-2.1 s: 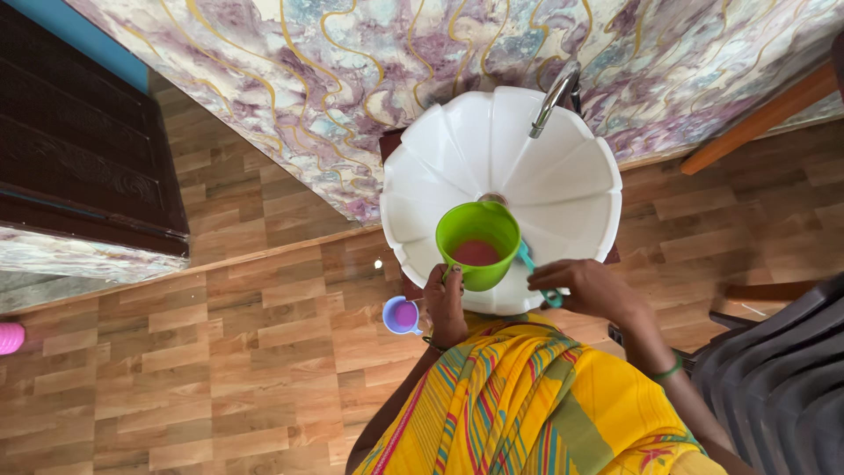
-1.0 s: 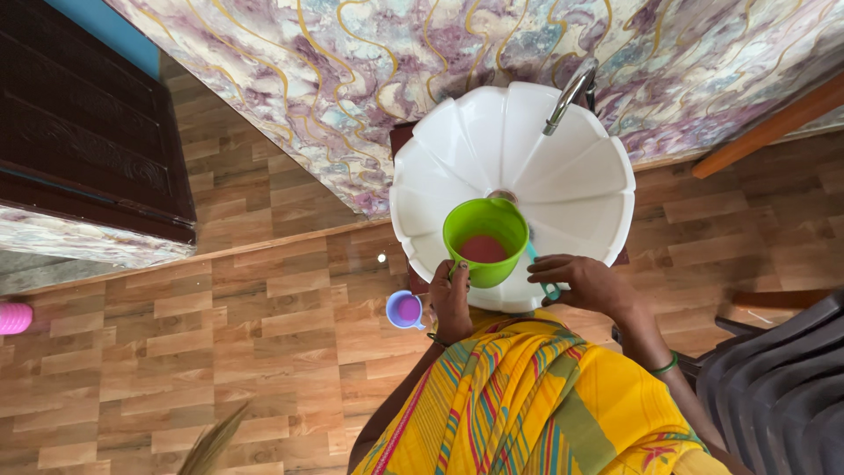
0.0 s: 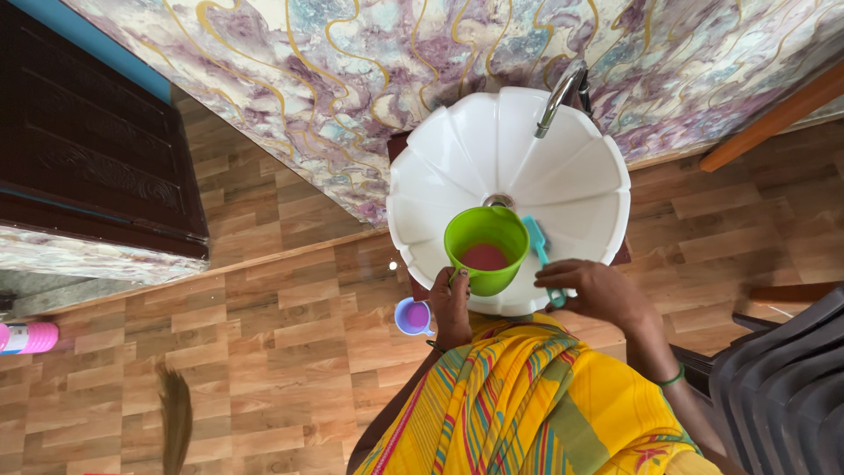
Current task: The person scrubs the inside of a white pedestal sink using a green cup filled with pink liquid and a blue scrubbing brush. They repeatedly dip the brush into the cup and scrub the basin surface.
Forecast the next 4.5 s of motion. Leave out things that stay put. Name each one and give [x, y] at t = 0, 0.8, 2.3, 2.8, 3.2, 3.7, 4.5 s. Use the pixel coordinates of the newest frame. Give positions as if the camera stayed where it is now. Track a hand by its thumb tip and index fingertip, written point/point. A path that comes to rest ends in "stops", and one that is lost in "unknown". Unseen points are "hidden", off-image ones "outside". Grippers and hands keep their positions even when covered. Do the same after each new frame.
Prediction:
green plastic mug: [487, 249] [487, 248] [474, 236] [477, 242] [478, 244] [467, 243] [460, 229]
teal scrubbing brush: [543, 259] [578, 243] [567, 253] [544, 258] [546, 278] [523, 260] [512, 250]
left hand: [463, 271]/[466, 279] [465, 268]/[469, 275] [452, 259]/[456, 269] [454, 258]/[460, 262] [457, 259]/[456, 269] [455, 249]/[442, 252] [468, 242]/[454, 239]
right hand: [550, 306]/[534, 283] [599, 285]/[574, 270] [590, 297]/[564, 281] [578, 296]/[546, 278] [565, 306]/[549, 287] [547, 292]/[528, 281] [520, 274]/[516, 257]

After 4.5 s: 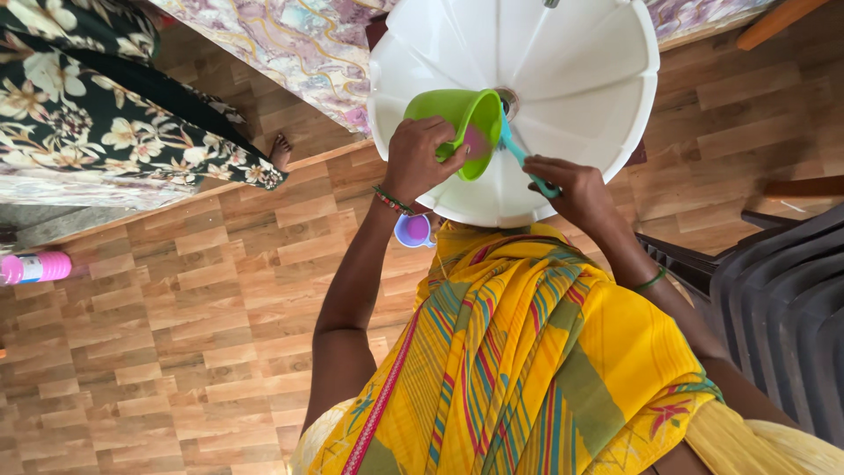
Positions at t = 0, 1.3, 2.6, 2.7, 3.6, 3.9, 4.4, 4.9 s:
green plastic mug: [456, 131] [447, 122] [442, 138] [447, 141] [457, 144] [458, 145] [453, 146] [452, 149]
teal scrubbing brush: [521, 156] [519, 115] [563, 154] [566, 169] [553, 165] [531, 141] [527, 134] [523, 137]
left hand: [467, 147]/[450, 144] [406, 154]/[416, 160] [414, 171]/[423, 184] [419, 170]/[428, 185] [427, 174]/[435, 186] [429, 173]/[437, 184] [425, 176]/[433, 184] [423, 179]/[432, 187]
right hand: [530, 184]/[526, 164] [543, 162]/[523, 151] [565, 208]/[553, 191] [578, 216]/[561, 204] [566, 212]/[551, 192] [546, 186]/[527, 172] [541, 179]/[524, 167] [536, 185]/[519, 169]

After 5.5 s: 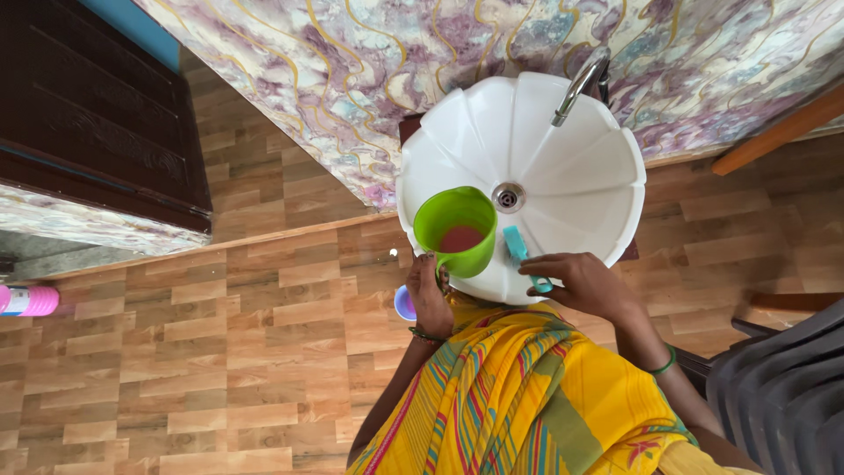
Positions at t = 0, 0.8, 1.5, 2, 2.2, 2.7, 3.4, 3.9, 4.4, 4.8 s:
teal scrubbing brush: [525, 257] [515, 226] [502, 255] [500, 216] [509, 185] [515, 181] [535, 209] [552, 211] [559, 215] [547, 220]
right hand: [536, 293]/[525, 272] [520, 260]/[506, 244] [511, 276]/[497, 262] [520, 253]/[497, 245] [518, 223]/[501, 211] [528, 227]/[511, 217] [551, 250]/[530, 239] [562, 249]/[541, 239] [568, 253]/[549, 244] [563, 260]/[542, 243]

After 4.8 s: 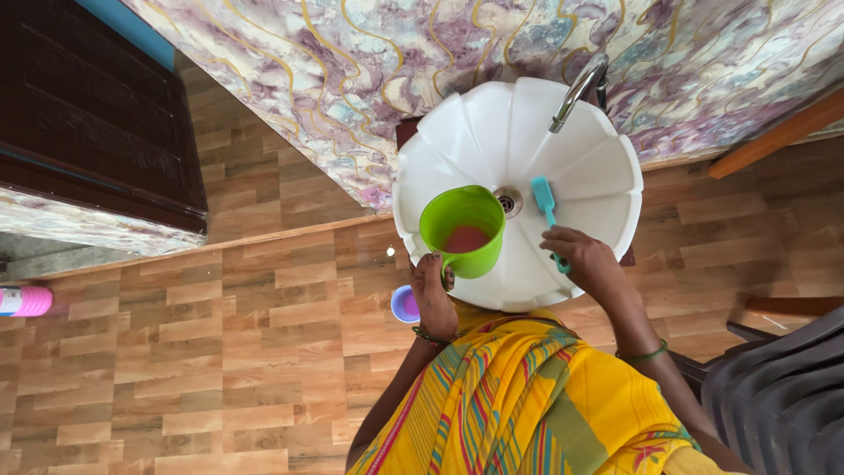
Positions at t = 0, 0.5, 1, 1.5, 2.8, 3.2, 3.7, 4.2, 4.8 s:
teal scrubbing brush: [550, 220] [535, 242] [525, 244] [526, 238] [522, 246] [524, 269] [508, 269] [506, 264] [505, 227]
right hand: [565, 260]/[544, 244] [543, 276]/[532, 259] [539, 276]/[527, 259] [541, 267]/[528, 251] [533, 273]/[523, 257] [534, 289]/[525, 274] [524, 284]/[515, 268] [520, 277]/[510, 261] [508, 260]/[499, 243]

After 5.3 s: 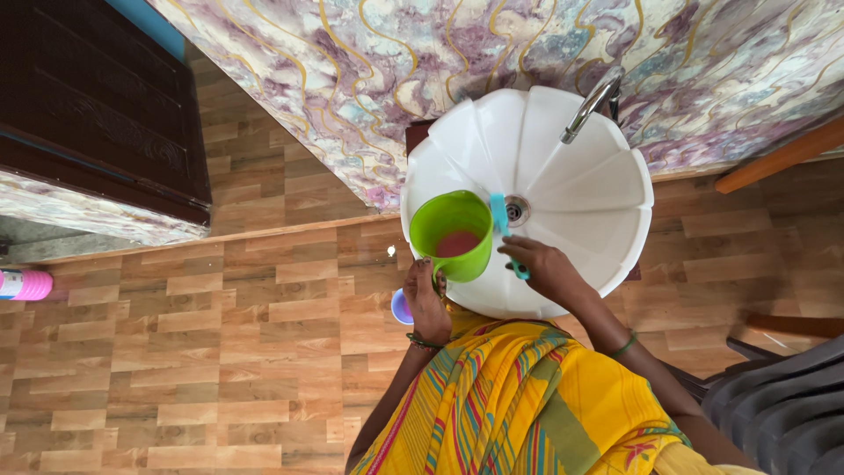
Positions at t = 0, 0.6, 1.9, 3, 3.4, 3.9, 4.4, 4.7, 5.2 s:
green plastic mug: [451, 235] [457, 234] [463, 234] [468, 237] stops
teal scrubbing brush: [506, 235] [527, 270] [525, 255] [535, 247] [542, 264] [556, 265] [576, 265] [570, 258] [569, 255]
left hand: [427, 259]/[433, 268] [431, 260]/[439, 270] [436, 258]/[444, 270] [440, 258]/[450, 267] [444, 259]/[452, 268] stops
right hand: [509, 265]/[499, 247] [533, 289]/[522, 267] [536, 284]/[521, 268] [555, 279]/[534, 268] [569, 292]/[545, 283] [579, 289]/[556, 277] [604, 294]/[575, 280] [590, 287]/[564, 274] [592, 283]/[565, 273]

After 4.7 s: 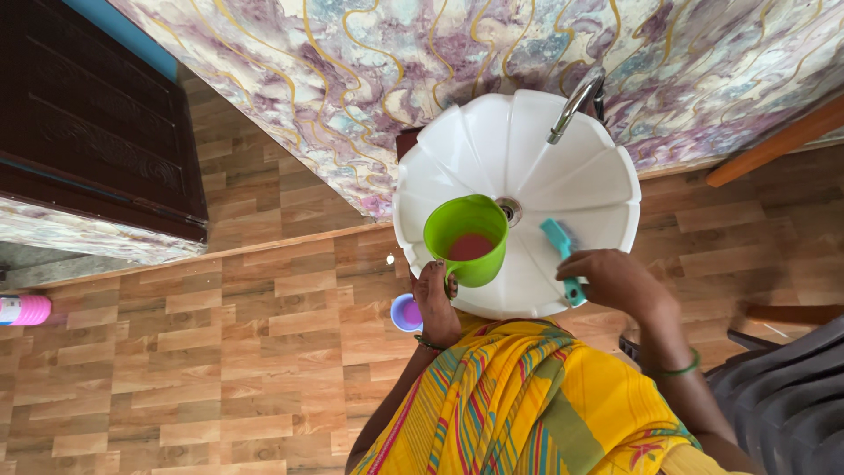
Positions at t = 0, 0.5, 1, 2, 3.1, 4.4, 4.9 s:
teal scrubbing brush: [564, 259] [564, 255] [555, 259] [532, 263] [528, 274] [510, 253] [509, 250]
right hand: [585, 286]/[560, 274] [588, 282]/[560, 273] [577, 289]/[554, 275] [550, 291]/[532, 276] [541, 297]/[531, 283] [518, 281]/[512, 266] [517, 284]/[511, 269]

